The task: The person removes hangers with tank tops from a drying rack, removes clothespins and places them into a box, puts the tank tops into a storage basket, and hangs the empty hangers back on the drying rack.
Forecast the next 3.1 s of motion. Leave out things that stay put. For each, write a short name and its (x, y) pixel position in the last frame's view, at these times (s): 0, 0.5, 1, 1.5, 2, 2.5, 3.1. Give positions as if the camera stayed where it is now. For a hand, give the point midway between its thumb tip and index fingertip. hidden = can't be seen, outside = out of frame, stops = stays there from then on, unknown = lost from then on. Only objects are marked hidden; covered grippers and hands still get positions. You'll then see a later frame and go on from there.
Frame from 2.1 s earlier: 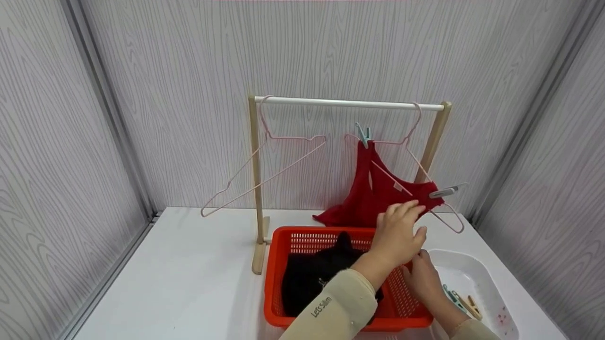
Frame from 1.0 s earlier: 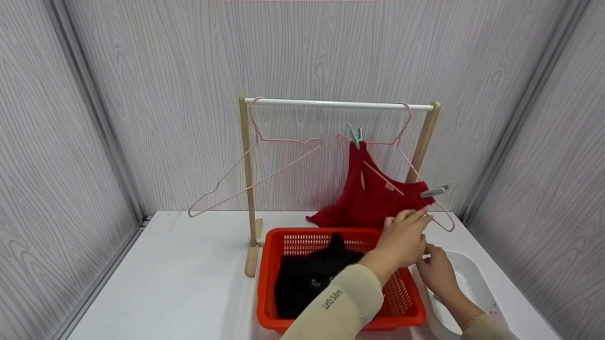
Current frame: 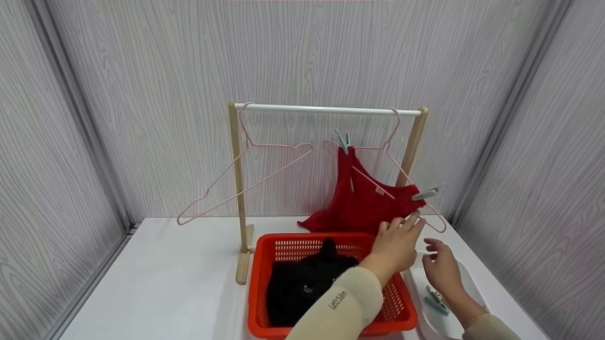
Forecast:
teal clothespin: (343, 143) (343, 143) (343, 143) (347, 141) (360, 144) (361, 142) (391, 150)
light gray clothespin: (425, 194) (425, 194) (425, 194) (420, 199) (412, 201) (391, 201) (362, 194)
left hand: (416, 229) (418, 231) (420, 226) (419, 234) (424, 233) (383, 223) (347, 204)

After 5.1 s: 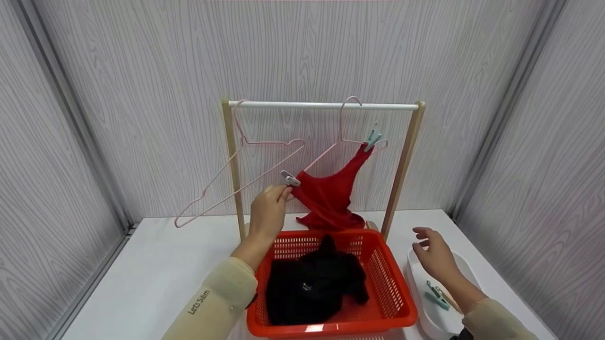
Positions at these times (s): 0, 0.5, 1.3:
pink wire hanger: (339, 148) (340, 160) (340, 172)
red tank top: (330, 196) (330, 205) (329, 214)
teal clothespin: (372, 140) (377, 153) (379, 164)
light gray clothespin: (290, 178) (288, 192) (286, 207)
left hand: (289, 185) (287, 197) (284, 211)
right hand: (410, 231) (395, 221) (353, 198)

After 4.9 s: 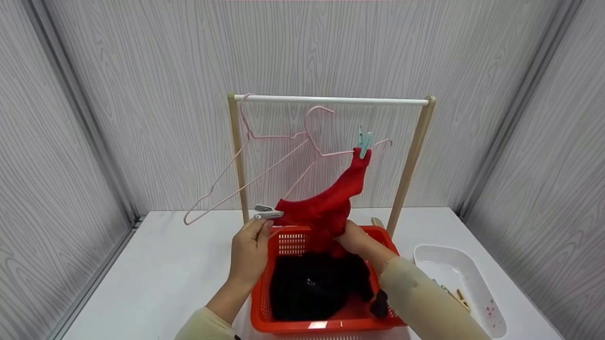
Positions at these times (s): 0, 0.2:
right hand: (324, 227) (336, 215)

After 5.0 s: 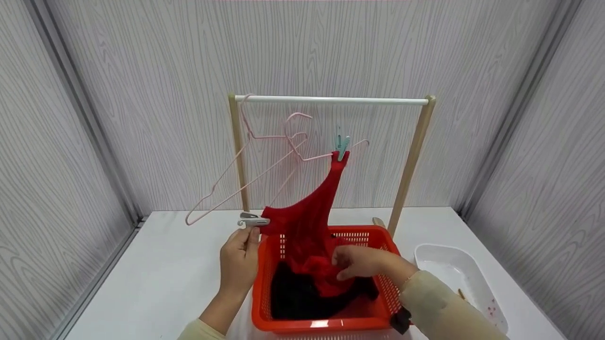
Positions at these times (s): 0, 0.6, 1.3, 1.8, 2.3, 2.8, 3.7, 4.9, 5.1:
pink wire hanger: (302, 166) (303, 172) (310, 181) (317, 189) (323, 196) stops
red tank top: (310, 238) (310, 243) (315, 248) stops
teal clothespin: (342, 147) (343, 154) (352, 167) (362, 178) (365, 185) (368, 185) (384, 180) (438, 220) (443, 228)
light gray clothespin: (254, 220) (253, 223) (256, 228) (260, 232) (264, 235) stops
left hand: (257, 225) (256, 229) (258, 235) (262, 238) stops
right hand: (332, 266) (337, 260) (363, 197) (364, 163) (362, 170) (366, 173) (384, 166) (434, 203) (437, 211)

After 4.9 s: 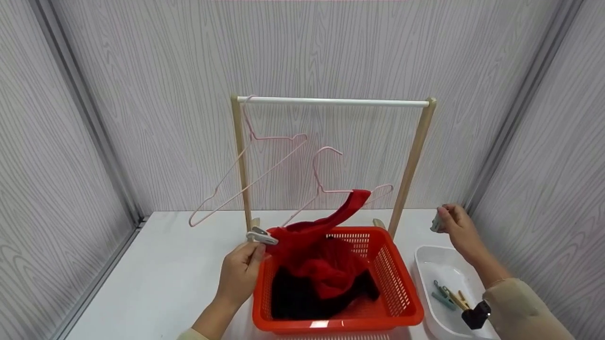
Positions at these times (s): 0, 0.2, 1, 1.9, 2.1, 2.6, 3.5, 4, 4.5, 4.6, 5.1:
teal clothespin: (439, 222) (443, 229) (454, 276) (456, 289) stops
right hand: (434, 204) (438, 213) (439, 258) (443, 269) (442, 266) (445, 262) (428, 235) (397, 213) (357, 201) (348, 201) (307, 208)

